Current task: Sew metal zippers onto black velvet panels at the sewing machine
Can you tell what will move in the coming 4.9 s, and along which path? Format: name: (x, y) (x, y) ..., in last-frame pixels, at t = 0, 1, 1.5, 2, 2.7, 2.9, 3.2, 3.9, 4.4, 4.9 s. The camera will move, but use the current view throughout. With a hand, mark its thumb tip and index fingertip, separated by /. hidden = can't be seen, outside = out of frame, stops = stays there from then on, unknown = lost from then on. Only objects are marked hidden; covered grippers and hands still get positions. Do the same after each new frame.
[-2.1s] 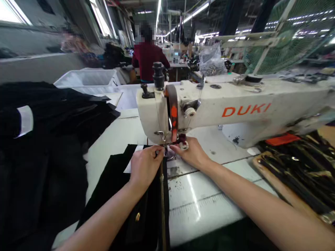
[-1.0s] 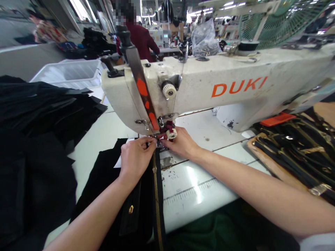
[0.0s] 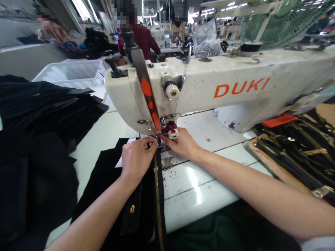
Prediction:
black velvet panel with pocket flap and white label: (113, 195) (112, 186) (113, 178) (111, 189) (109, 190) (109, 188) (114, 188) (115, 187) (113, 190) (114, 190)
gold metal zipper on black tape: (159, 195) (157, 189) (157, 186) (158, 195) (158, 200) (158, 198) (160, 190) (160, 190) (159, 190) (158, 193)
pink thread snips: hidden outside outside (322, 114) (175, 148) (173, 145) (188, 137) (248, 104) outside outside
left hand: (155, 140)/(154, 142) (161, 142)/(164, 143) (161, 144)/(166, 148) (162, 145)/(165, 147) (161, 147)/(164, 146) (161, 147)/(164, 147) (157, 142)/(158, 144) (154, 140)/(156, 142) stops
right hand: (164, 139)/(163, 143) (165, 142)/(170, 148) unknown

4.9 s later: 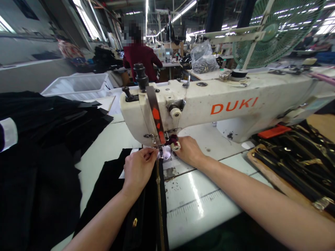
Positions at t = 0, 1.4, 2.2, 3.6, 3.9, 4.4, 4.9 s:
right hand: (170, 143)/(173, 147) (165, 151)/(164, 153) (171, 146)/(171, 147) (167, 150)/(166, 151) (165, 151)/(163, 153) stops

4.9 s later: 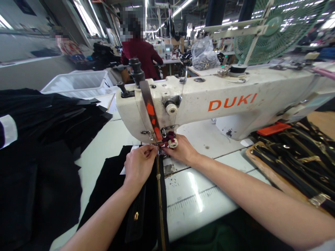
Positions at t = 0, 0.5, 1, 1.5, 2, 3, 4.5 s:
black velvet panel with pocket flap and white label: (117, 199) (117, 199) (117, 199) (121, 205) (117, 205) (131, 192) (132, 186)
gold metal zipper on black tape: (161, 202) (160, 203) (160, 201) (161, 204) (162, 205) (172, 189) (171, 186)
left hand: (156, 147)/(156, 149) (156, 148)/(156, 149) (161, 151)/(157, 148) (161, 160)/(158, 160) (156, 196)/(160, 169) (167, 191)/(166, 164) (166, 180)/(165, 156)
right hand: (163, 148)/(161, 148) (164, 148)/(163, 147) (165, 149)/(166, 148) (173, 130)/(174, 135) (180, 151)/(176, 151) (171, 174)/(161, 162) (172, 162)/(163, 154)

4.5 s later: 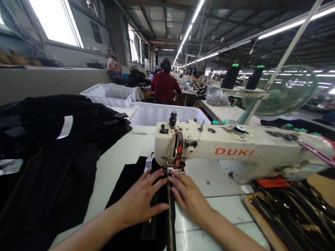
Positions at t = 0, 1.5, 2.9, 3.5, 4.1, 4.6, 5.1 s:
black velvet panel with pocket flap and white label: (136, 201) (137, 198) (134, 216) (136, 195) stops
gold metal zipper on black tape: (170, 213) (168, 217) (169, 230) (168, 207) stops
left hand: (166, 204)/(170, 180) (140, 211)/(149, 193) outside/(170, 247) (154, 237)/(174, 233) outside/(174, 221) outside/(176, 219) outside/(179, 223)
right hand: (175, 188)/(169, 177) (168, 249)/outside outside (175, 190)/(162, 181) (177, 176)/(170, 173) (175, 171)/(175, 172) (171, 168)/(173, 166)

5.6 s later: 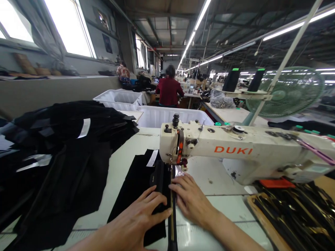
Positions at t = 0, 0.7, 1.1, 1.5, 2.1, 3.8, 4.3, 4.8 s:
black velvet panel with pocket flap and white label: (144, 187) (145, 170) (145, 166) (146, 161) (146, 160) hidden hidden (203, 186)
gold metal zipper on black tape: (172, 199) (171, 178) (171, 175) (172, 170) (172, 169) hidden hidden (173, 190)
left hand: outside/(178, 213) (164, 220)/(175, 187) (161, 216)/(173, 185) (163, 204)/(173, 177) (164, 199)/(172, 174) unknown
right hand: (179, 194)/(168, 185) (179, 195)/(166, 186) (179, 195)/(167, 186) (180, 189)/(169, 178) (180, 189)/(170, 175) unknown

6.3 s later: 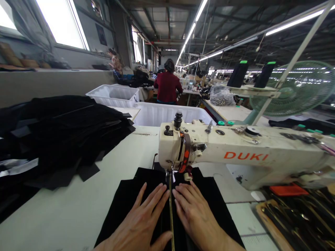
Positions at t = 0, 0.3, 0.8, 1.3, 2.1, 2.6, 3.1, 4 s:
black velvet panel with pocket flap and white label: (205, 213) (205, 212) (205, 211) (206, 202) (205, 206) (211, 218) (214, 225) (212, 224)
gold metal zipper on black tape: (171, 213) (171, 212) (172, 210) (174, 204) (173, 208) (174, 210) (174, 216) (174, 215)
plain black velvet panel: (133, 213) (134, 211) (134, 210) (140, 204) (141, 207) (134, 221) (134, 228) (133, 221)
left hand: (167, 232)/(173, 194) (167, 231)/(174, 192) (167, 231)/(174, 191) (170, 216)/(174, 183) (170, 211)/(173, 179) outside/(170, 238) outside/(162, 238) outside
right hand: (179, 200)/(170, 190) (179, 199)/(170, 189) (178, 199)/(169, 189) (180, 190)/(170, 182) (179, 186)/(171, 178) outside/(171, 236) outside outside

